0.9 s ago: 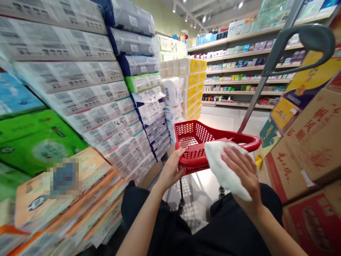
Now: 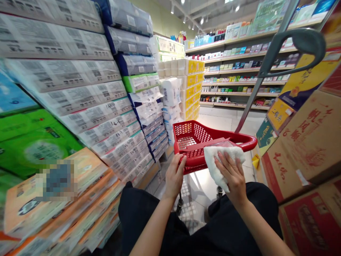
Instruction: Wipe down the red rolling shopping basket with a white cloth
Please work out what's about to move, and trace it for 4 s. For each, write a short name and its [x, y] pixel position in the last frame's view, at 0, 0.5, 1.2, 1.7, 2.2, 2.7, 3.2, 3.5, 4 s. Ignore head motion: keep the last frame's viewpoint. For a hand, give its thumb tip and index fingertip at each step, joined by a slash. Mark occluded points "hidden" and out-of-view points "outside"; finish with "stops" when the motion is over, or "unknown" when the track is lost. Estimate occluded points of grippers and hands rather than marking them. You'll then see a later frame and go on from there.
white cloth: [222, 164] [200, 167] [222, 154] [198, 157] [206, 154] [220, 149] [202, 158] [220, 151] [211, 154]
red rolling shopping basket: [203, 142] [203, 141] [199, 140] [197, 138] stops
left hand: [181, 167]/[186, 157] [186, 168]/[186, 155] [185, 163]/[188, 150] [185, 163]/[186, 150] [187, 162]/[186, 150] [190, 164]/[186, 150] stops
right hand: [221, 172]/[215, 159] [194, 176]/[190, 161] [219, 163]/[216, 150] [195, 167]/[189, 153] [201, 162]/[198, 149] [218, 158]/[215, 145] [202, 166]/[196, 156] [216, 160]/[215, 147] [209, 162]/[205, 151]

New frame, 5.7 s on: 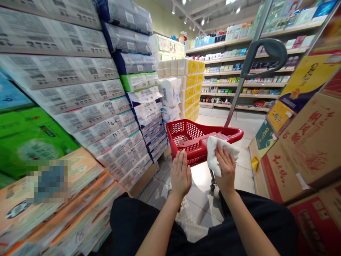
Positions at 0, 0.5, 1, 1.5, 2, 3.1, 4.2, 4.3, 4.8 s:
white cloth: [220, 152] [210, 156] [198, 163] [212, 155] [215, 155] [198, 164] [219, 152] [218, 152] [210, 157]
right hand: [216, 161]/[215, 148] [211, 165]/[205, 154] [196, 173]/[191, 160] [208, 165]/[206, 151] [213, 164]/[209, 151] [197, 175]/[191, 161] [217, 161]/[214, 147] [214, 161]/[212, 148] [211, 166]/[204, 154]

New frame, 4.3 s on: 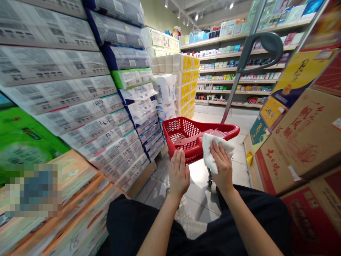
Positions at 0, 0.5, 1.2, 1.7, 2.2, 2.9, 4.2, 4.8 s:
white cloth: [215, 149] [208, 155] [207, 156] [197, 160] [210, 152] [208, 154] [213, 150] [211, 153]
right hand: [212, 159]/[209, 145] [209, 164]/[202, 151] [207, 164]/[201, 152] [196, 170]/[190, 157] [206, 162]/[204, 148] [205, 165]/[200, 150] [211, 160]/[206, 146] [212, 162]/[205, 150]

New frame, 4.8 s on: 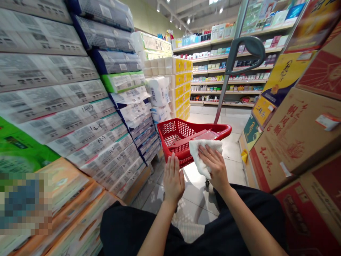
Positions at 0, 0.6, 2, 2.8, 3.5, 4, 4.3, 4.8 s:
white cloth: [204, 154] [194, 160] [190, 163] [190, 164] [189, 164] [207, 153] [190, 163] [209, 152]
right hand: [205, 163]/[197, 152] [197, 169]/[187, 158] [190, 174]/[181, 159] [192, 173]/[182, 160] [189, 174]/[181, 160] [207, 163]/[200, 150] [191, 174]/[182, 160] [207, 163]/[202, 149]

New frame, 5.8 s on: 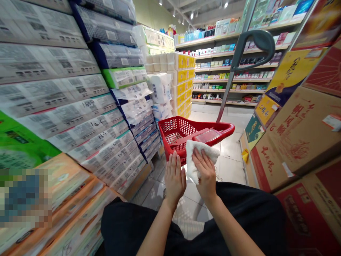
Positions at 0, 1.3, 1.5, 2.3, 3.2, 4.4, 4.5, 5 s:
white cloth: [200, 156] [210, 151] [197, 158] [202, 156] [218, 144] [208, 155] [211, 152] [187, 162]
red rolling shopping basket: [188, 136] [188, 136] [188, 136] [187, 137] [189, 139] [183, 141] [182, 141] [180, 141]
left hand: [182, 170]/[178, 156] [182, 169]/[179, 156] [182, 170]/[178, 156] [175, 170]/[172, 157] [169, 171]/[167, 159] [171, 167]/[171, 152] [173, 168]/[172, 152] [171, 173]/[170, 156]
right hand: [197, 168]/[191, 153] [209, 160]/[203, 147] [196, 168]/[189, 154] [203, 165]/[195, 153] [217, 153]/[213, 139] [207, 163]/[202, 151] [210, 161]/[205, 149] [181, 172]/[173, 160]

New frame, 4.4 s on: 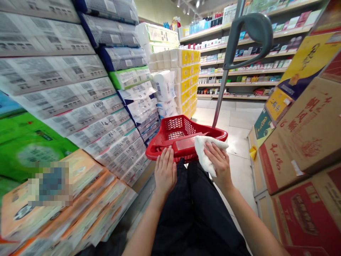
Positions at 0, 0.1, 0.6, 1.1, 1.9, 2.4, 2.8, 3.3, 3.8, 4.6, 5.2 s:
white cloth: [209, 151] [212, 149] [187, 158] [204, 154] [186, 158] [202, 154] [194, 158] [206, 156] [186, 162] [192, 159] [207, 155]
left hand: [174, 163]/[173, 148] [175, 163]/[174, 149] [173, 168]/[172, 153] stops
right hand: [208, 159]/[203, 148] [210, 157]/[205, 146] [182, 167]/[174, 156] [198, 162]/[193, 150] [179, 166]/[171, 155] [197, 161]/[190, 149] [186, 163]/[180, 151] [201, 161]/[197, 150] [178, 169]/[171, 159] [185, 166]/[183, 155] [202, 161]/[199, 152]

